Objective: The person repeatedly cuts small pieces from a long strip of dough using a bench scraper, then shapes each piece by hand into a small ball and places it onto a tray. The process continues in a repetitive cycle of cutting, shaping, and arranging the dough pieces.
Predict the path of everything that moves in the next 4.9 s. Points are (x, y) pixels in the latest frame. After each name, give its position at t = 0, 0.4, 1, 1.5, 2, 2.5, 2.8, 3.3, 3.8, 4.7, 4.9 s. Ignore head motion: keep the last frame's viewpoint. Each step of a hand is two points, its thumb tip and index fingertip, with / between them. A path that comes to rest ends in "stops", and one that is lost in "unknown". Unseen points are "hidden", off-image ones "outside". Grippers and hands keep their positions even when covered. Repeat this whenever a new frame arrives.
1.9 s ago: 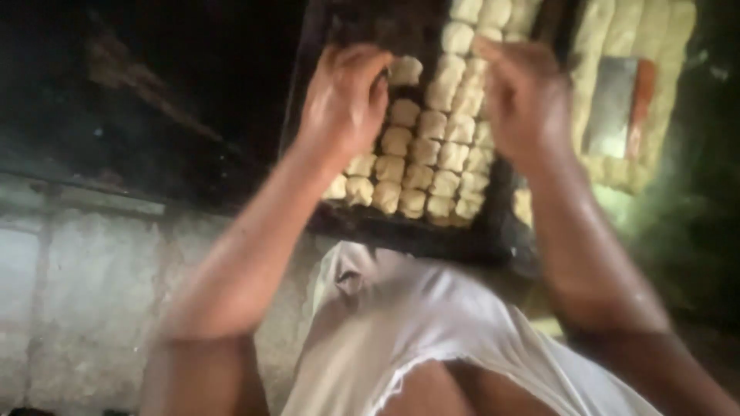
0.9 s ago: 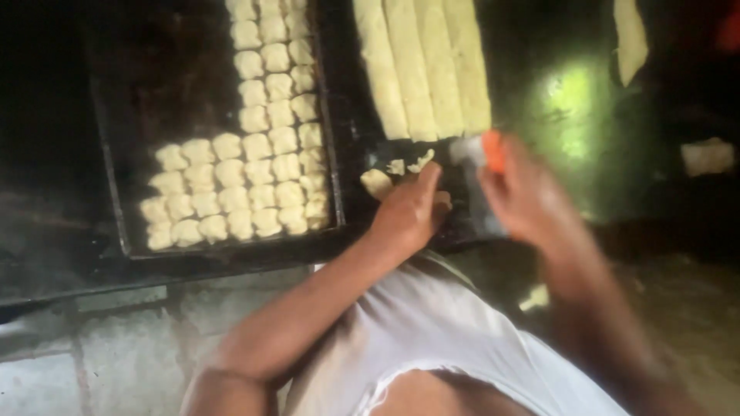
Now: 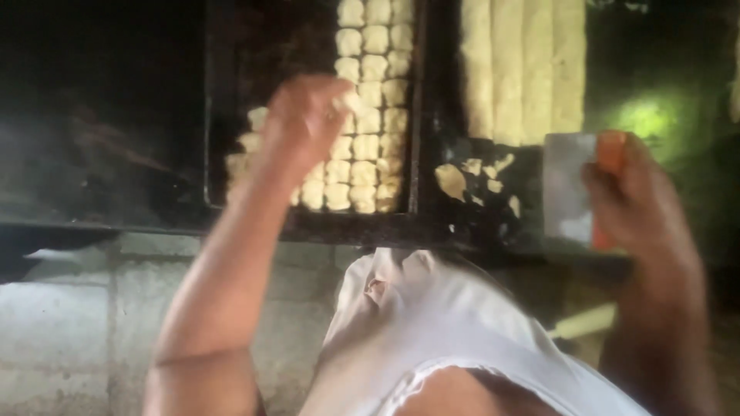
bench scraper with orange handle: (584, 190) (582, 182) (558, 46) (506, 37) stops
small shaped dough ball: (349, 103) (333, 99) (343, 102) (303, 97) stops
small dough piece: hidden hidden hidden hidden outside (657, 233) (638, 230) (549, 253) (472, 210) (499, 186) (483, 187)
left hand: (345, 120)/(356, 95) (331, 107)/(339, 91) (341, 101)/(349, 97) (379, 80)/(378, 34) (648, 245)/(646, 210) (605, 212)/(614, 213) (588, 222)/(583, 212) (489, 223)/(477, 224) (454, 217)/(446, 209) (495, 187)/(488, 162) (481, 185)/(479, 162)
right hand: (588, 170)/(598, 150) (590, 167)/(612, 144) (605, 35)/(622, 24) outside (728, 238)/outside (609, 239)/(632, 221) (609, 220)/(606, 208) (576, 292)/(589, 268) (499, 198)/(493, 172) (517, 249)/(517, 243) (528, 267)/(520, 245)

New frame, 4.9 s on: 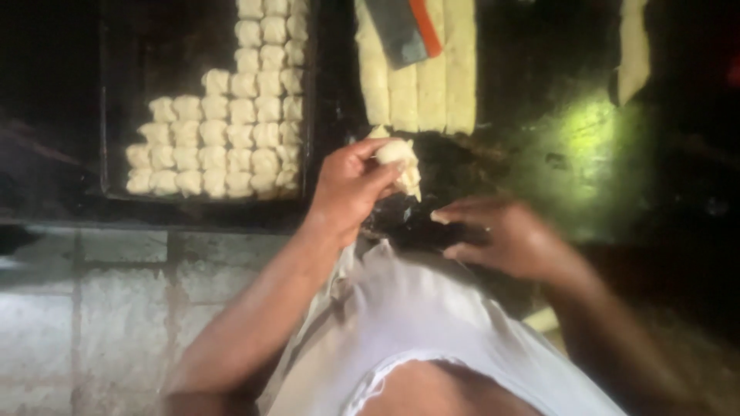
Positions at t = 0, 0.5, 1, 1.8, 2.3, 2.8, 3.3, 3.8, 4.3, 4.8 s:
small dough piece: (399, 162) (416, 177) (373, 185) (311, 67) (301, 74) (294, 66) (275, 59) (292, 57) (280, 51) (280, 51)
long dough strip: (460, 58) (460, 58) (460, 58) (460, 58) (460, 58) (460, 58) (460, 58) (460, 58) (494, 0) (648, 169)
left hand: (401, 161)/(401, 140) (418, 180)/(415, 157) (356, 186)/(333, 138) (302, 67)/(302, 46) (296, 74)/(299, 67) (289, 62)/(292, 56) (271, 86)/(272, 85) (285, 56)/(294, 46) (363, 80)/(361, 47) (478, 157)/(514, 138)
right hand: (453, 238)/(447, 219) (436, 208)/(442, 209) (386, 184)/(379, 168) (400, 71)/(384, 70) (475, 152)/(469, 145) (475, 157)/(469, 152) (481, 154)/(474, 149) (506, 113)/(502, 102) outside (602, 254)/(612, 207)

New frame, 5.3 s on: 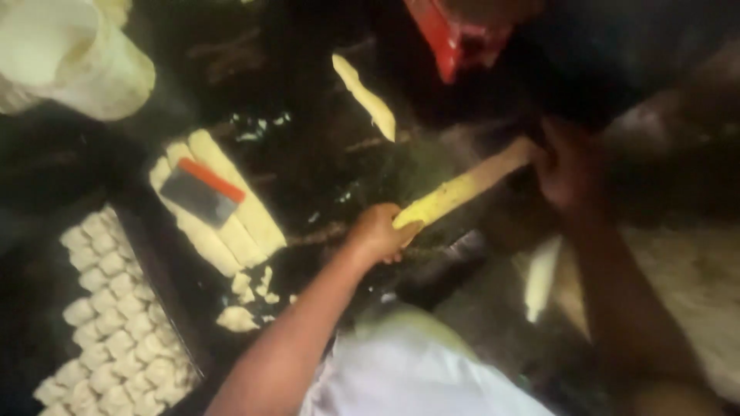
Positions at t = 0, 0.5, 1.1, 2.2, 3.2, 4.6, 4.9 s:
bench scraper with orange handle: (201, 192) (201, 192) (201, 192) (201, 192) (201, 192) (388, 215) (402, 200)
long dough strip: (465, 187) (466, 180) (449, 202) (415, 215) (396, 197) (420, 209) (420, 209)
left hand: (420, 222)/(406, 217) (416, 225)/(415, 209) (396, 227)/(400, 215) (376, 237)/(384, 224) (269, 307)/(263, 283) (317, 281)/(315, 266) (331, 273)/(329, 253)
right hand: (540, 141)/(551, 118) (504, 175)/(502, 148) (459, 206)/(455, 181) (403, 247)/(398, 226) (369, 251)/(356, 226) (384, 208)/(393, 200) (421, 203)/(422, 180)

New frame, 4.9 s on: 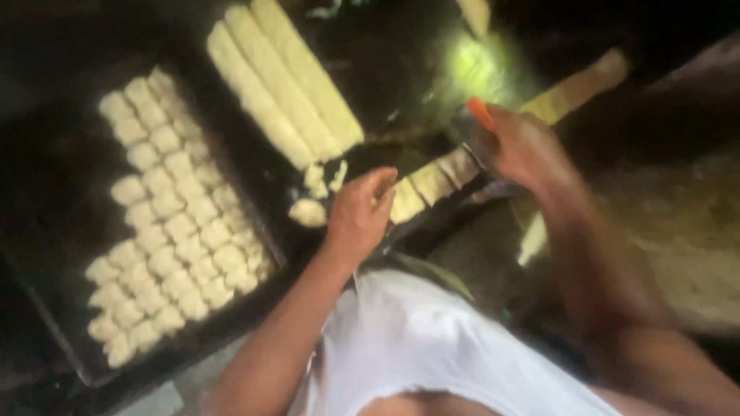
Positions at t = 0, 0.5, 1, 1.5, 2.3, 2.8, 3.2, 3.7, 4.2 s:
bench scraper with orange handle: (474, 129) (554, 91) (617, 52) (668, 13) (322, 87) (278, 107) stops
small dough piece: (404, 201) (404, 201) (404, 201) (416, 199) (324, 208) (298, 211) (216, 213) (300, 213) (325, 206)
left hand: (396, 193)/(395, 173) (394, 202)/(398, 172) (401, 201)/(400, 173) (400, 207)/(405, 178) (307, 215)/(285, 195) (318, 214)/(316, 197) (254, 206)/(251, 186) (321, 216)/(324, 204) (340, 199)/(355, 186)
right hand: (495, 134)/(498, 110) (555, 105)/(564, 85) (625, 68)/(637, 52) (673, 6)/(679, 2) (337, 89)/(339, 40) (330, 175)/(325, 165) (386, 215)/(389, 210) (364, 210)/(361, 200) (360, 222)/(352, 194)

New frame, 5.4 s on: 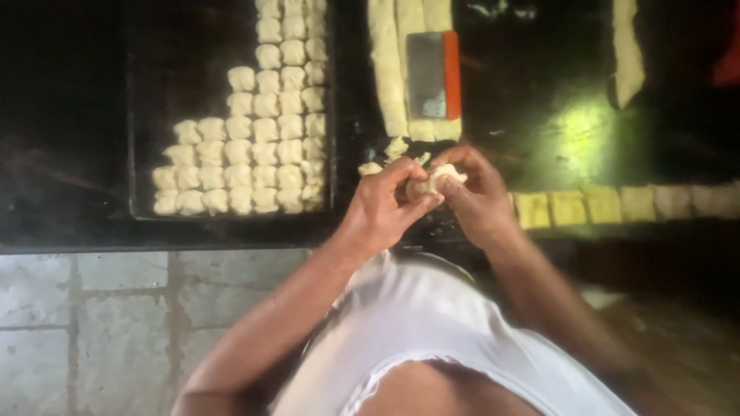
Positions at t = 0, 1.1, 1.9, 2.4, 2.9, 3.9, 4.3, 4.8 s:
small dough piece: (443, 177) (427, 180) (427, 184) (439, 193) (455, 191) (267, 47) (267, 58) (259, 53)
left hand: (438, 198)/(425, 184) (418, 198)/(398, 200) (424, 188)/(431, 176) (405, 177)/(390, 130) (288, 164)/(292, 127) (259, 45)/(253, 31) (264, 58)/(266, 46) (334, 110)/(336, 87)
right hand: (438, 182)/(442, 164) (447, 196)/(443, 166) (435, 205)/(439, 193) (443, 192)/(444, 180) (451, 198)/(460, 175) (354, 71)/(339, 54) (533, 159)/(531, 153) (510, 214)/(518, 204)

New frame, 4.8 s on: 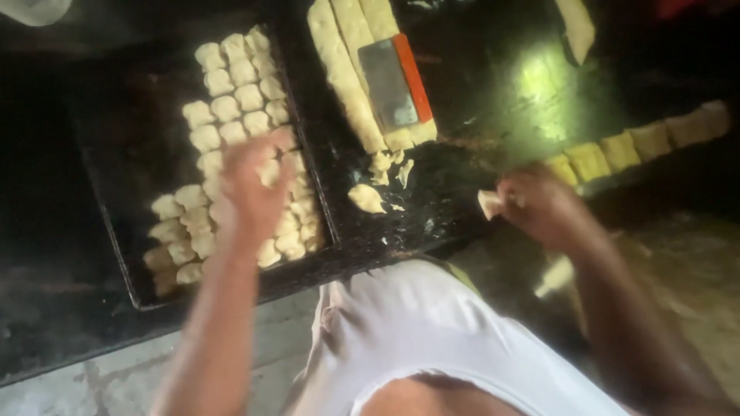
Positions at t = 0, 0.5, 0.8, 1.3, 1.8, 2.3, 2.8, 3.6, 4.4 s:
small dough piece: (493, 203) (401, 218) (395, 223) (402, 215) (391, 209) (393, 202) (402, 208) (416, 212) (208, 76)
left hand: (294, 162)/(289, 139) (398, 216)/(404, 203) (386, 207)/(397, 206) (397, 227)/(391, 224) (397, 224)/(401, 190) (393, 209)/(407, 192) (396, 206)/(411, 196) (231, 239)/(212, 200) (200, 91)/(187, 75)
right hand: (498, 210)/(503, 198) (426, 212)/(416, 199) (403, 235)/(405, 213) (408, 217)/(396, 202) (405, 236)/(401, 215) (411, 214)/(413, 197) (411, 207)/(408, 201) (420, 217)/(422, 199) (274, 59)/(266, 48)

